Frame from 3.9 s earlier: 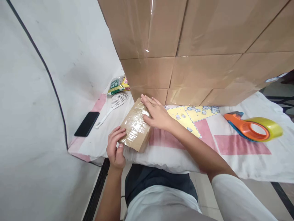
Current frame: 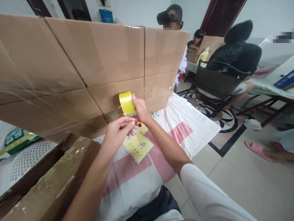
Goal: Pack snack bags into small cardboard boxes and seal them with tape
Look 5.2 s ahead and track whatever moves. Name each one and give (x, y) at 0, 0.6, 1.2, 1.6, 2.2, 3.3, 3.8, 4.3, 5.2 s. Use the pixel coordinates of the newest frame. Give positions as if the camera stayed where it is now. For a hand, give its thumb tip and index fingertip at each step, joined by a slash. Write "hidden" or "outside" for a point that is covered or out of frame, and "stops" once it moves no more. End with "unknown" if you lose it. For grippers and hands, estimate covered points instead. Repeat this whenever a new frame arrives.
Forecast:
orange and blue tape dispenser with yellow roll: (129, 107) (121, 113) (131, 113) (136, 114) (139, 114) (122, 134) (118, 135) (123, 129) (152, 134)
strip of clear tape: hidden hidden hidden hidden hidden hidden hidden (121, 140) (115, 151)
left hand: (137, 121)/(136, 121) (139, 127)/(138, 127) (139, 130)/(130, 124) (140, 131)/(127, 119) (141, 140)/(133, 135) (121, 147)/(121, 151) (114, 135)/(119, 140) (122, 144)/(126, 146) (110, 155)/(117, 155)
right hand: (132, 96)/(127, 109) (123, 111)/(117, 109) (117, 104)/(121, 108) (128, 94)/(127, 106) (139, 85)/(132, 99) (113, 114)/(122, 123) (114, 107)/(113, 125) (112, 100)/(113, 115) (163, 116)/(168, 115)

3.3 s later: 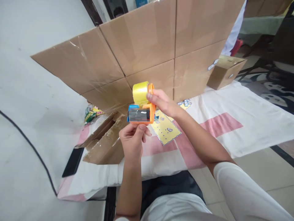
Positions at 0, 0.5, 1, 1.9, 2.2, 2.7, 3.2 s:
orange and blue tape dispenser with yellow roll: (142, 103) (143, 110) (148, 107) (176, 117) stops
strip of clear tape: hidden hidden (148, 120) (143, 127) (147, 128) (134, 137) (117, 134)
left hand: (146, 122)/(147, 127) (142, 113)/(146, 119) (148, 122)/(152, 126) (139, 128)/(145, 130) (146, 130)/(152, 132) (134, 137)/(142, 138) (106, 148)/(119, 146)
right hand: (141, 95)/(149, 104) (143, 91)/(142, 107) (141, 85)/(143, 99) (196, 104)/(201, 103) (149, 125)/(152, 125) (133, 137)/(135, 142) (113, 128)/(121, 132)

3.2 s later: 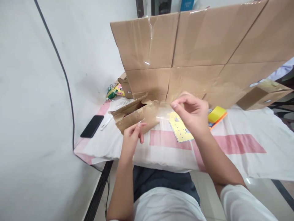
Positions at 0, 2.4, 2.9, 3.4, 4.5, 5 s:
small taped cardboard box: (136, 115) (136, 124) (135, 123) (136, 123) (138, 123) (138, 119)
strip of clear tape: (158, 114) (129, 122) (127, 119) (125, 120) (123, 120) (127, 117)
left hand: (141, 124)/(148, 127) (122, 125)/(124, 124) (122, 128)/(124, 122) (121, 128)/(119, 121) (124, 130)/(130, 126) (135, 132)/(137, 126)
right hand: (169, 105)/(172, 111) (125, 112)/(128, 114) (124, 110)/(127, 111) (124, 110)/(126, 113) (127, 116)/(129, 117) (127, 114)/(127, 107)

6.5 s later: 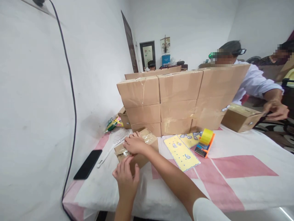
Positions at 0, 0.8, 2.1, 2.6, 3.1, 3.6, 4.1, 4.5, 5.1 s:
small blue and white sticker: hidden hidden hidden hidden (182, 136) (180, 138) (181, 138) (180, 142) (179, 143)
left hand: (134, 163)/(133, 157) (135, 164)/(134, 155) (136, 162)/(131, 154) (135, 162)/(131, 155) (134, 164)/(131, 156) (155, 167)/(156, 164) (181, 140)/(180, 139) (179, 142)/(178, 145) (179, 142)/(178, 146)
right hand: (123, 143)/(126, 143) (124, 146)/(125, 145) (181, 152)/(179, 154) (202, 142)/(199, 144) (182, 138)/(182, 137) (180, 137)/(181, 143) (183, 137)/(188, 143) (181, 140)/(180, 141) (181, 141)/(179, 144)

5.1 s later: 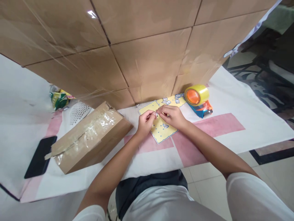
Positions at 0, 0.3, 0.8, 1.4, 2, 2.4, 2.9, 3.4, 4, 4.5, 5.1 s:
small taped cardboard box: (91, 139) (91, 139) (91, 139) (91, 139) (100, 135) (99, 135) (102, 133) (104, 133) (96, 137) (93, 140) (93, 140)
small blue and white sticker: (157, 114) (156, 113) (159, 113) (155, 111) (117, 119) (121, 118) (123, 118) (125, 120) (116, 127) (116, 127) (115, 129)
left hand: (156, 113)/(156, 117) (154, 111)/(153, 117) (147, 109)/(148, 114) (143, 125)/(143, 118) (74, 153)/(66, 134) (80, 151)/(74, 133) (84, 149)/(76, 132) (87, 147)/(80, 131) (69, 153)/(67, 136) (63, 157)/(61, 140) (61, 158)/(61, 141)
right hand: (159, 112)/(156, 116) (160, 112)/(157, 115) (162, 113)/(163, 114) (155, 112)/(156, 114) (127, 117)/(124, 117) (125, 120)/(121, 120) (127, 120)/(122, 120) (128, 124)/(122, 123) (128, 132)/(119, 125) (125, 136)/(112, 123) (123, 134)/(111, 125)

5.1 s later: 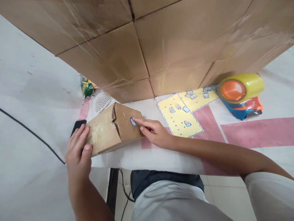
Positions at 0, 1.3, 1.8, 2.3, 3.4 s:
small taped cardboard box: (114, 129) (127, 140) outside hidden hidden
small cardboard box with loose flaps: hidden (70, 78) (70, 78) (70, 78) (46, 77)
right hand: (141, 128)/(130, 118) (174, 164)/(179, 106) outside unknown

